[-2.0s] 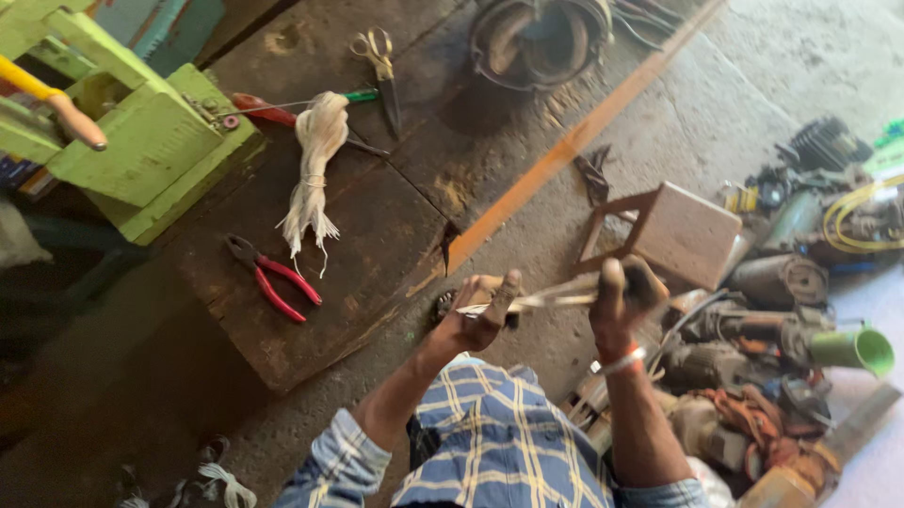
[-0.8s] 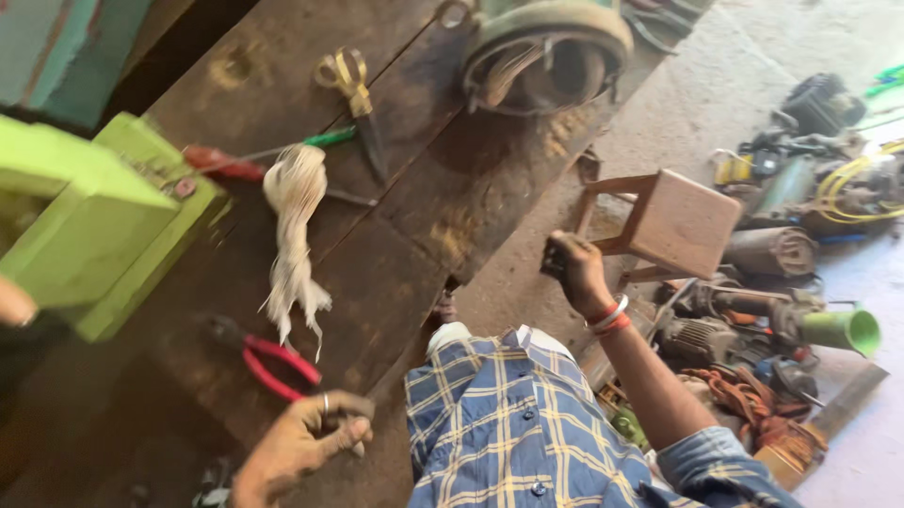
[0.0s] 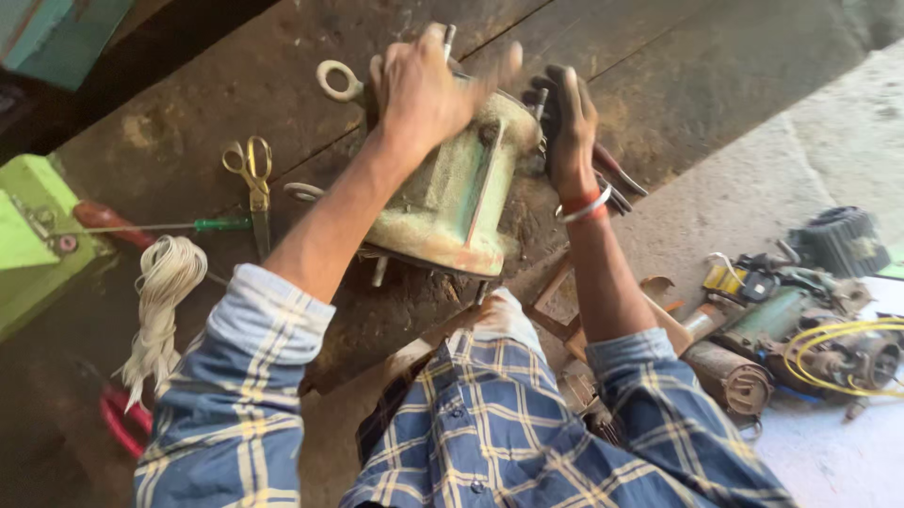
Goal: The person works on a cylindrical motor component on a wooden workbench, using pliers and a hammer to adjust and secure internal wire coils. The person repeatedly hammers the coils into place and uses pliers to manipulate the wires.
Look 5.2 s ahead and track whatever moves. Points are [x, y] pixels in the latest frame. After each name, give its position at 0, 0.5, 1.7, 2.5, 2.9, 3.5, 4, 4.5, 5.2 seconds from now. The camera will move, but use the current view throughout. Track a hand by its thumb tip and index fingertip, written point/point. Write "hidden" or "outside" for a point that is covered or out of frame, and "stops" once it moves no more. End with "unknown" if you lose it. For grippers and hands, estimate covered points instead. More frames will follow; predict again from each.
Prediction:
green cylindrical motor housing with coils: [445, 181] [391, 248] [302, 343] [305, 353] [340, 306] [377, 304] [368, 288] [326, 328] [328, 485]
large bundle of white cord: [161, 310] [161, 310] [161, 310] [161, 310] [161, 310] [172, 296] [99, 293] [147, 313] [197, 409]
left hand: [516, 78]/[429, 26] [387, 143]/[386, 127] [315, 491]/[274, 442] [335, 434]/[316, 432] [350, 386]/[319, 384] [188, 313]/[112, 301] [128, 302]/[109, 318] [167, 319]/[139, 313] [288, 466]/[283, 479]
right hand: [577, 80]/[552, 71] [464, 214]/[470, 200] [449, 346]/[453, 341] [463, 321]/[457, 295] [443, 272]/[428, 263] [476, 291]/[474, 270] [472, 293]/[472, 269] [452, 305]/[432, 281] outside

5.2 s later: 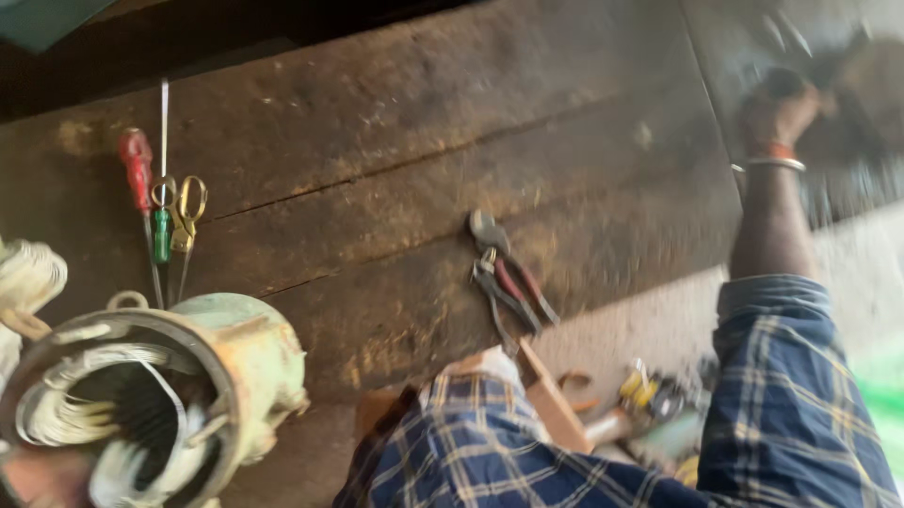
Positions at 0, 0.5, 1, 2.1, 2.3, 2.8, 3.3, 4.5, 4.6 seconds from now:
green cylindrical motor housing with coils: [148, 409] [212, 301] [132, 351] [178, 261] [186, 271] [274, 201] [350, 217] [365, 254] [362, 237]
large bundle of white cord: [25, 289] hidden hidden outside outside stops
dark metal rod-shaped tool: hidden hidden [423, 242] [327, 279] [212, 360] [360, 121] [493, 197] [499, 306] [486, 308]
left hand: [109, 378]/[104, 388] [148, 364]/[174, 381] [57, 459]/[77, 390] outside [50, 183]/[79, 149] [122, 220]/[117, 207] [298, 339]/[296, 332] [352, 298]/[316, 274] [347, 276]/[331, 257]
right hand: [771, 78]/[779, 57] outside [443, 250]/[436, 250] [331, 301]/[334, 260] [197, 401]/[218, 328] [346, 166]/[396, 91] [498, 211]/[502, 159] [491, 299]/[484, 276] [468, 295]/[469, 274]

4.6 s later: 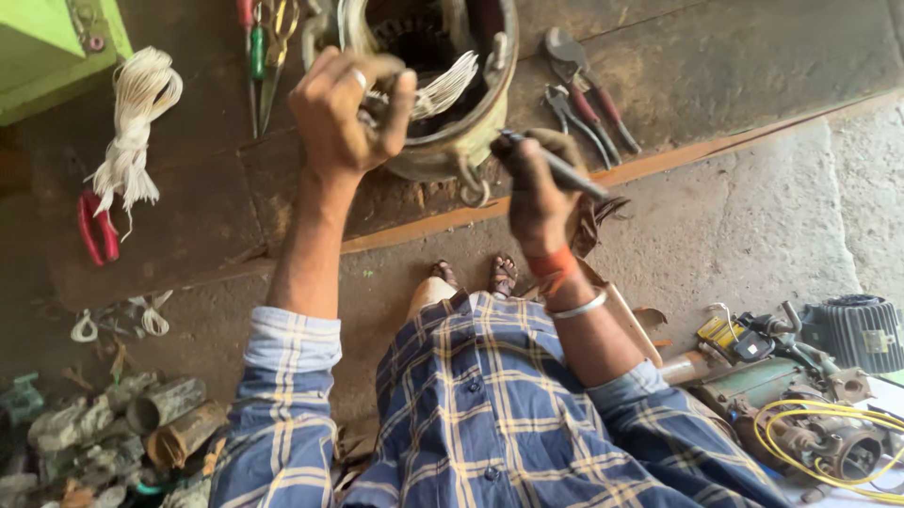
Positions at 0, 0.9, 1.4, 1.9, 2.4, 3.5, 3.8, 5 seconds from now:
green cylindrical motor housing with coils: [421, 73] [422, 65] [427, 53] [423, 58] [415, 45] [413, 52] [415, 53] [410, 65]
dark metal rod-shaped tool: [557, 165] [568, 153] [574, 145] [559, 143] [548, 137] [553, 136] [551, 140] [573, 201]
left hand: [405, 74]/[391, 71] [394, 67]/[389, 75] [392, 69]/[386, 76] [387, 71]/[383, 79] [383, 70]/[381, 77] [378, 73]/[376, 77] [378, 76]/[377, 80] [229, 94]/[281, 77]
right hand: [535, 148]/[534, 131] [545, 122]/[544, 111] [533, 123]/[540, 107] [534, 121]/[536, 107] [519, 126]/[523, 116] [520, 125]/[524, 114] [520, 126]/[524, 113] [548, 184]/[543, 167]

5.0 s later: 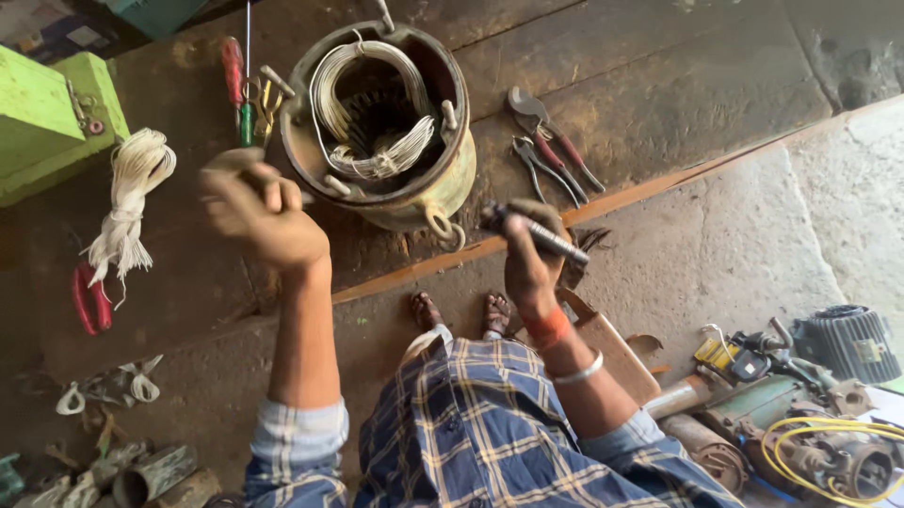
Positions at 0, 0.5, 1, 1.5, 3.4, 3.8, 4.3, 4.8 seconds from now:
green cylindrical motor housing with coils: [376, 124] [376, 124] [376, 124] [376, 124] [343, 114] [375, 119] [250, 156] [210, 112]
dark metal rod-shaped tool: [540, 234] [443, 295] [380, 314] [455, 245] hidden hidden hidden hidden
left hand: [212, 171]/[259, 151] [282, 216]/[318, 224] [263, 216]/[287, 244] [382, 318]/[377, 308] [293, 15]/[325, 5] [330, 16]/[392, 51] [204, 191]/[230, 185] [234, 215]/[237, 211]
right hand: [514, 220]/[510, 205] [425, 304]/[432, 279] [369, 303]/[376, 287] [468, 281]/[450, 276] [439, 215]/[471, 166] [519, 190]/[523, 157] [389, 45]/[400, 38] unknown

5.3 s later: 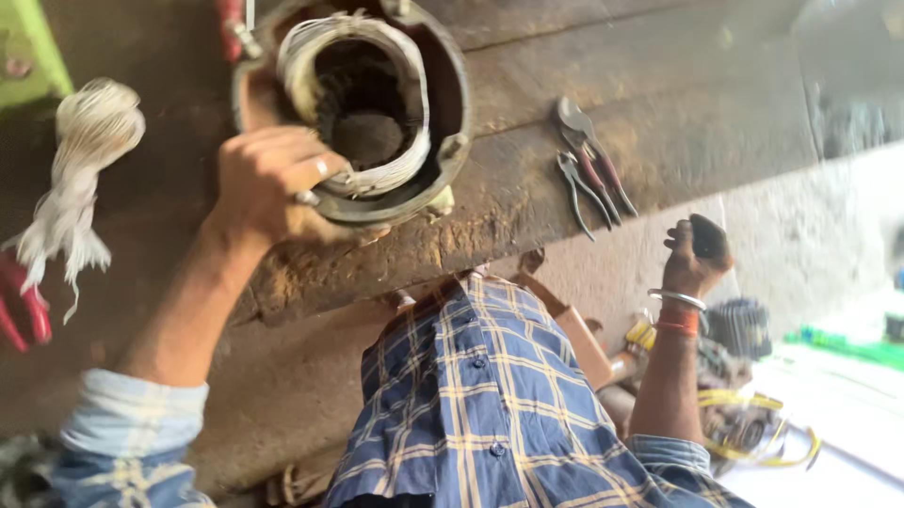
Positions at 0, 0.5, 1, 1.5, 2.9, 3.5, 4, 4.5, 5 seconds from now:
green cylindrical motor housing with coils: [353, 110] [415, 119] [415, 132] [422, 152] [416, 142] [421, 134] [419, 135] [412, 145] [423, 146]
gray-handled cutting pliers: [582, 190] [574, 202] [585, 241] [639, 230] [463, 277] [471, 259] [463, 249] [461, 254] [515, 266]
left hand: [374, 235]/[339, 171] [470, 237]/[438, 174] [459, 192]/[444, 176] [452, 187]/[431, 179] [437, 219]/[443, 181] [436, 219]/[446, 183] [431, 227]/[443, 183] [424, 234]/[440, 181] [422, 229]/[442, 177]
right hand: [677, 221]/[683, 214] [571, 231]/[582, 217] [569, 249]/[586, 248] [618, 229]/[615, 204] [548, 319]/[476, 287] [556, 304]/[478, 275] [497, 307]/[482, 294] [475, 278]/[472, 295] [509, 293]/[514, 274]

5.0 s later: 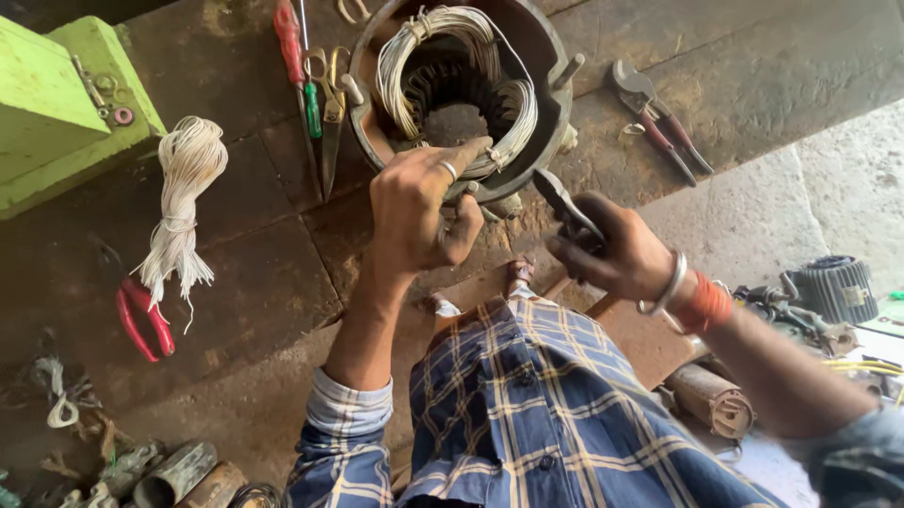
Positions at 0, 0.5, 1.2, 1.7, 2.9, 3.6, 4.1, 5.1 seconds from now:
gray-handled cutting pliers: [568, 209] [532, 224] [533, 212] [538, 207] [673, 194] [621, 193] [592, 189] [592, 189]
short white tie string: [496, 158] [496, 158] [495, 164] [508, 161] [477, 125] [339, 189] [218, 245] [218, 245]
left hand: [467, 185]/[480, 132] [504, 167]/[490, 142] [499, 141]/[492, 136] [495, 106]/[484, 112] [468, 124]/[469, 115] [178, 138]/[192, 110] [487, 172]/[429, 18] [487, 147]/[427, 99]
right hand: [563, 247]/[566, 228] [601, 288]/[523, 244] [577, 262]/[555, 243] [552, 247]/[538, 241] [644, 245]/[637, 223] [609, 218]/[622, 201] [598, 167]/[615, 122] [505, 135]/[553, 104]

